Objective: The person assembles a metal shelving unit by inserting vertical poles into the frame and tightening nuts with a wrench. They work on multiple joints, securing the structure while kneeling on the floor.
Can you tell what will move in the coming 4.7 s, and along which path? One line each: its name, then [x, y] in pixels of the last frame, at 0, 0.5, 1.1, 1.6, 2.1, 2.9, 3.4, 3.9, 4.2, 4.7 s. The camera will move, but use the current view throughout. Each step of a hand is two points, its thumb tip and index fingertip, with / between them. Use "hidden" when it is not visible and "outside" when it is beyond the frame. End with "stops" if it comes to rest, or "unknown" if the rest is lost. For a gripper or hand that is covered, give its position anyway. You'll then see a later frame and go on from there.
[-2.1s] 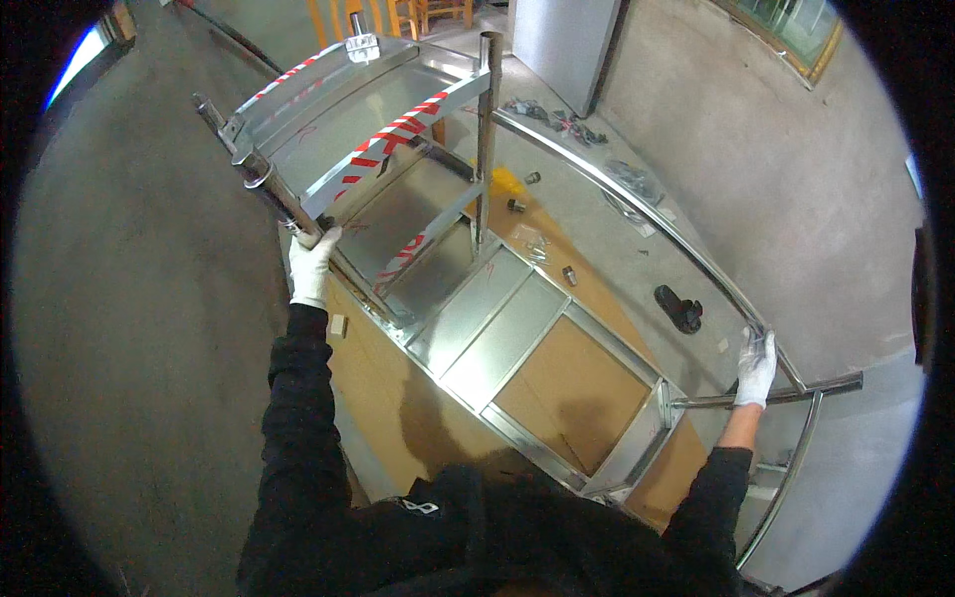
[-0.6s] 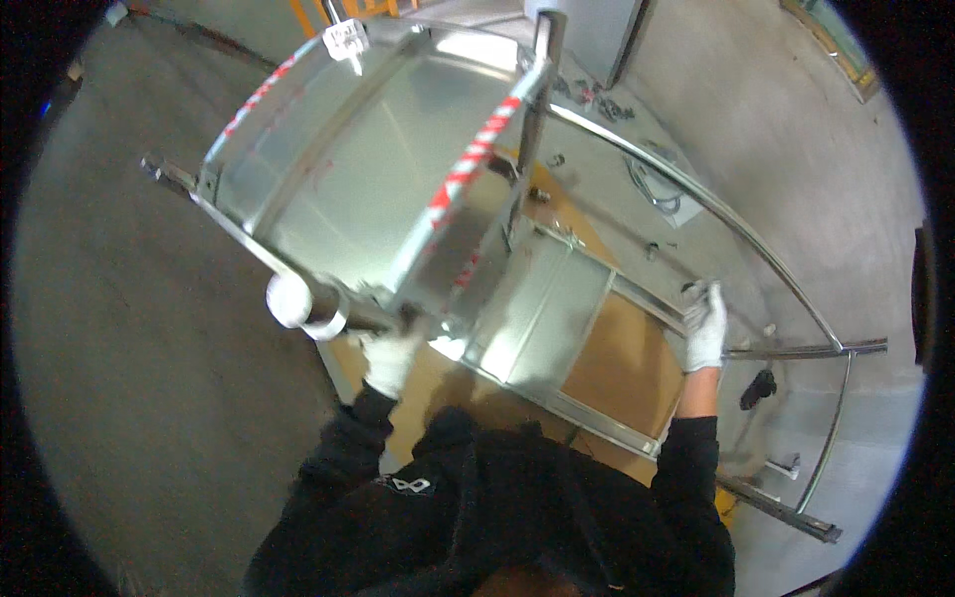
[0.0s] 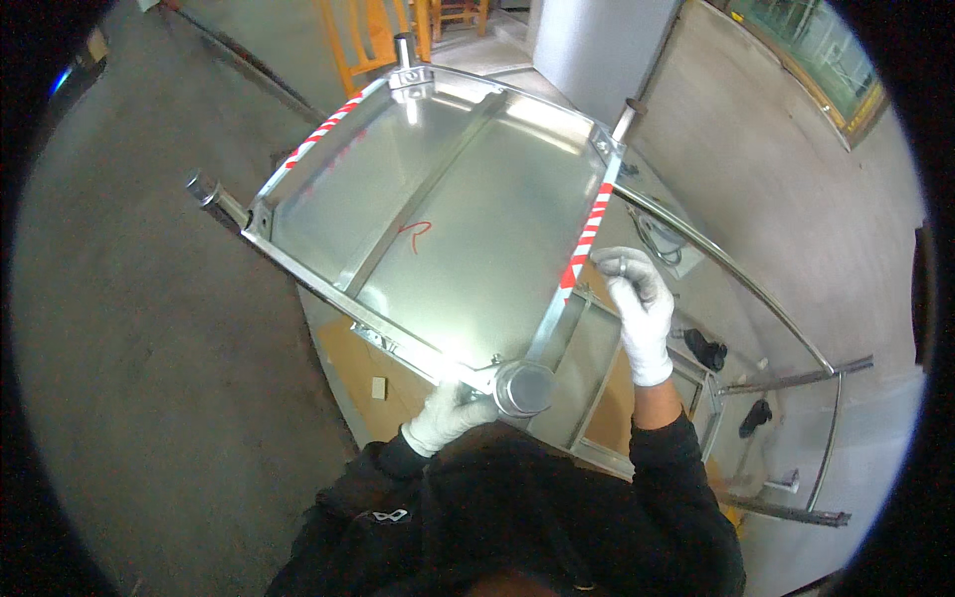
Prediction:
small metal hex key: [621, 267] [552, 278] [626, 267] [576, 368] [527, 385] [515, 382] [517, 380] [504, 401] [535, 395] [527, 384]
stainless steel shelving frame: [485, 291] [470, 262] [513, 276] [510, 382] [511, 383] [507, 382] [511, 373] [504, 405] [505, 410] [499, 405]
left hand: [506, 421]/[506, 373] [477, 402]/[494, 384] [504, 406]/[506, 373] [514, 374]/[503, 327] [511, 373]/[500, 331] [493, 369]/[508, 338] [488, 368]/[490, 327] [484, 390]/[462, 375] [498, 375]/[488, 346] [498, 376]/[500, 333]
right hand: [613, 282]/[608, 270] [547, 297]/[546, 288] [615, 290]/[611, 269] [572, 383]/[568, 368] [536, 391]/[537, 388] [542, 388]/[539, 392] [513, 388]/[521, 383] [508, 410]/[514, 401] [536, 406]/[539, 391] [535, 390]/[533, 386]

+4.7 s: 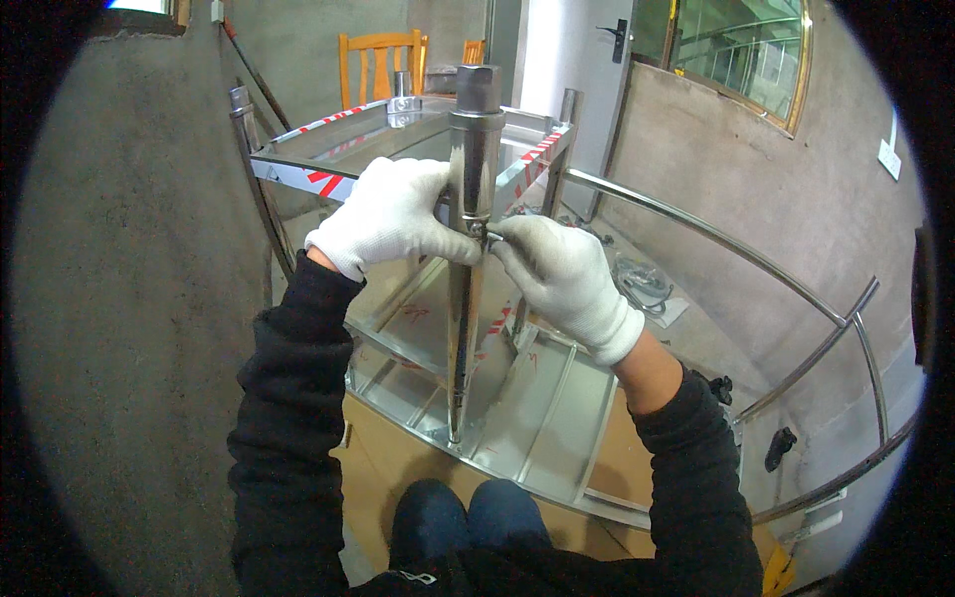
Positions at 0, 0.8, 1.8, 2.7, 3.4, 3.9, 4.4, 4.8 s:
small metal hex key: [491, 236] [483, 235] [518, 216] [480, 225] [483, 233] [464, 243] [458, 262] [436, 248]
left hand: [462, 253]/[461, 198] [470, 252]/[466, 193] [469, 255]/[468, 194] [477, 251]/[463, 198] [469, 253]/[460, 187] [454, 242]/[461, 180] [454, 238]/[464, 189] [442, 220]/[450, 166]
right hand: [503, 252]/[498, 235] [501, 252]/[492, 238] [528, 244]/[525, 231] [499, 251]/[503, 243] [471, 246]/[488, 244] [470, 243]/[476, 255] [469, 227]/[461, 247] [475, 217]/[451, 223]

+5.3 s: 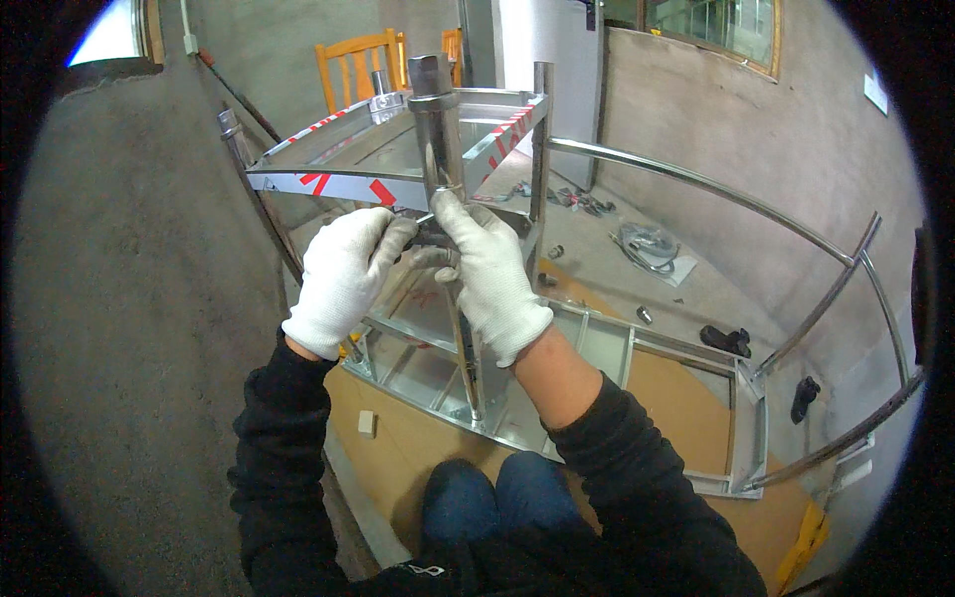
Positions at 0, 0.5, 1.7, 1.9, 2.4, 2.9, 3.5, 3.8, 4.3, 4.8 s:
small metal hex key: [422, 219] [440, 220] [428, 191] [434, 185] [449, 172] [463, 159] [494, 199] [476, 202] [468, 210] [463, 203]
left hand: [405, 230]/[398, 232] [415, 239]/[405, 237] [418, 180]/[418, 188] [439, 154]/[425, 154] [467, 152]/[440, 146] [455, 159]/[440, 157] [455, 220]/[412, 205] [460, 220]/[428, 197] [465, 223]/[453, 189] [487, 232]/[474, 203]
right hand: [450, 188]/[435, 212] [461, 208]/[456, 232] [444, 205]/[454, 205] [445, 192]/[456, 194] [480, 221]/[480, 209] [474, 195]/[481, 185] [491, 210]/[502, 198] [483, 217]/[490, 203] [486, 224]/[485, 210] [488, 221]/[483, 211]

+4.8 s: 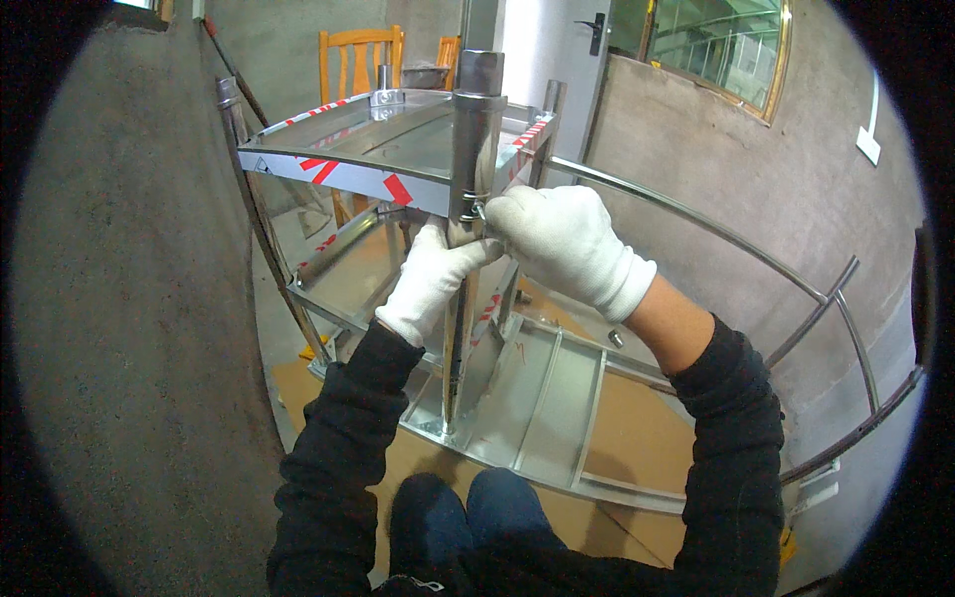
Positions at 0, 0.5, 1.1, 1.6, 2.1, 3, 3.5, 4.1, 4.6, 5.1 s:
small metal hex key: [480, 212] [480, 209] [483, 210] [486, 209] [482, 200] [498, 199] [507, 199] [488, 198] [486, 198] [481, 202]
left hand: [498, 245]/[482, 213] [506, 245]/[495, 225] [502, 250]/[485, 225] [501, 249]/[482, 217] [501, 248]/[482, 220] [504, 251]/[481, 214] [504, 246]/[485, 216] [508, 246]/[486, 213] [511, 246]/[487, 215] [476, 221]/[473, 216]
right hand: [504, 234]/[501, 223] [512, 231]/[505, 220] [512, 226]/[509, 219] [520, 225]/[517, 219] [516, 222]/[512, 215] [484, 226]/[481, 214] [548, 210]/[531, 198] [531, 219]/[520, 210] [530, 217]/[516, 210] [518, 224]/[520, 216]

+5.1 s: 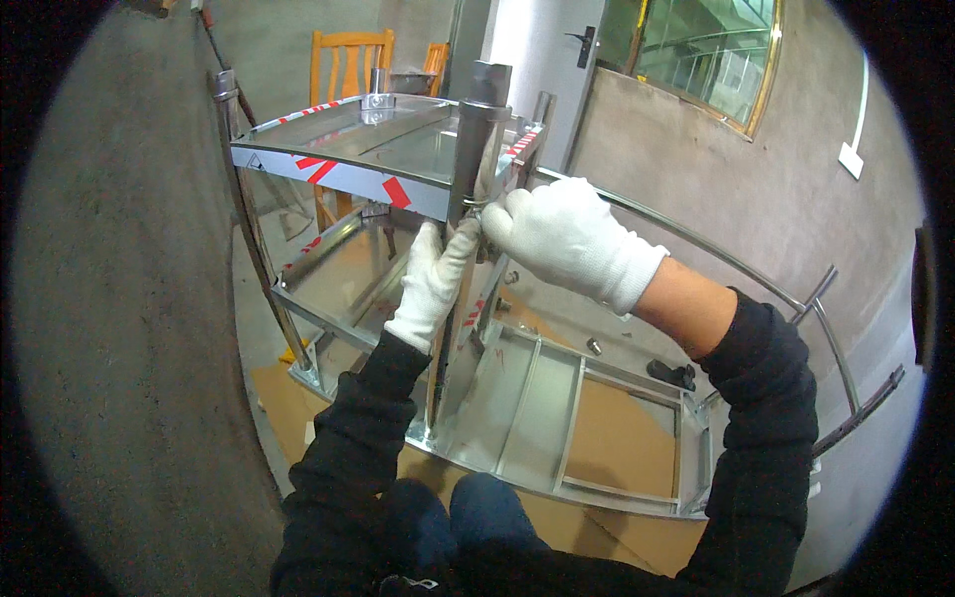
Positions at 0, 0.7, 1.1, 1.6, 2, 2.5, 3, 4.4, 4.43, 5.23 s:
small metal hex key: [477, 207] [476, 216] [500, 232] [489, 214] [480, 216] [475, 204] [475, 202] [441, 220] [442, 222] [488, 212]
left hand: [471, 227]/[465, 222] [435, 301]/[438, 292] [419, 281]/[442, 283] [484, 257]/[463, 239] [481, 262]/[457, 227] [485, 260]/[461, 229] [487, 262]/[460, 239] [473, 295]/[463, 259] [473, 296]/[462, 260] [484, 269]/[457, 234]
right hand: [513, 230]/[515, 223] [468, 227]/[456, 232] [496, 236]/[489, 232] [505, 234]/[499, 218] [509, 237]/[497, 225] [513, 229]/[516, 227] [519, 219]/[516, 212] [479, 200]/[454, 198] [479, 202]/[454, 201] [502, 230]/[499, 214]

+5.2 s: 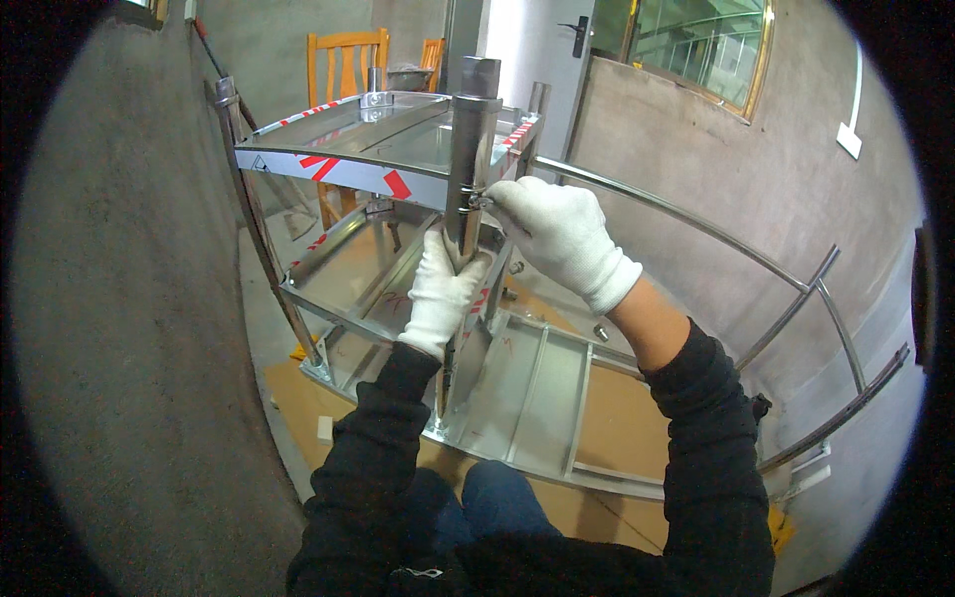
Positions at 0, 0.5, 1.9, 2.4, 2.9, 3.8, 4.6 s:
small metal hex key: [485, 200] [477, 200] [470, 193] [451, 225] [438, 231] [481, 204] [477, 194]
left hand: [485, 256]/[457, 223] [482, 256]/[454, 223] [481, 256]/[457, 229] [463, 278]/[461, 248] [460, 290]/[456, 271] [478, 273]/[451, 248] [478, 272]/[454, 258]
right hand: [499, 216]/[496, 201] [503, 217]/[501, 209] [489, 221]/[494, 214] [468, 198]/[447, 207] [459, 215]/[428, 215] [504, 222]/[496, 213] [514, 217]/[505, 213]

